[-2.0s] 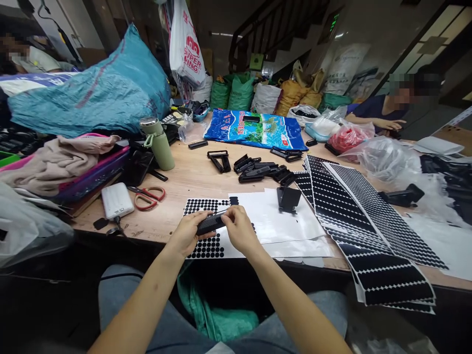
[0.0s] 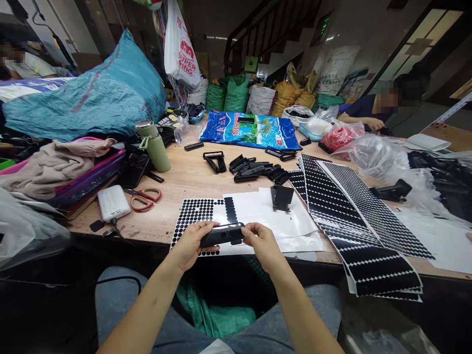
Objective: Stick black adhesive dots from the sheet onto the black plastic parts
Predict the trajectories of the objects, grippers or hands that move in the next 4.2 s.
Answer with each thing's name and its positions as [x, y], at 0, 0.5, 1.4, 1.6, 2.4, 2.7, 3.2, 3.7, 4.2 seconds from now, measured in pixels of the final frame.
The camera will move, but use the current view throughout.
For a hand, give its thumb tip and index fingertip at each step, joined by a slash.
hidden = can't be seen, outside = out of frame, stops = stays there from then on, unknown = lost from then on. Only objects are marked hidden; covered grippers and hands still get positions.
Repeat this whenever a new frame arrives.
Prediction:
black plastic part: [216, 164] [216, 164] [216, 164] [206, 163] [210, 203] [218, 213] [227, 219] stops
left hand: [216, 225]/[219, 224] [214, 226]/[219, 225] [232, 167]/[229, 161] [217, 170]/[213, 169] [200, 199]/[205, 198] [211, 211]/[215, 206] [220, 220]/[225, 212] [223, 226]/[220, 214] [225, 224]/[222, 214]
right hand: [242, 227]/[244, 232] [243, 229]/[245, 233] [255, 231]/[256, 235] [254, 223]/[254, 228] [237, 197]/[235, 200] [234, 209]/[233, 215] [237, 215]/[235, 220] [250, 222]/[253, 222] [248, 225]/[248, 227]

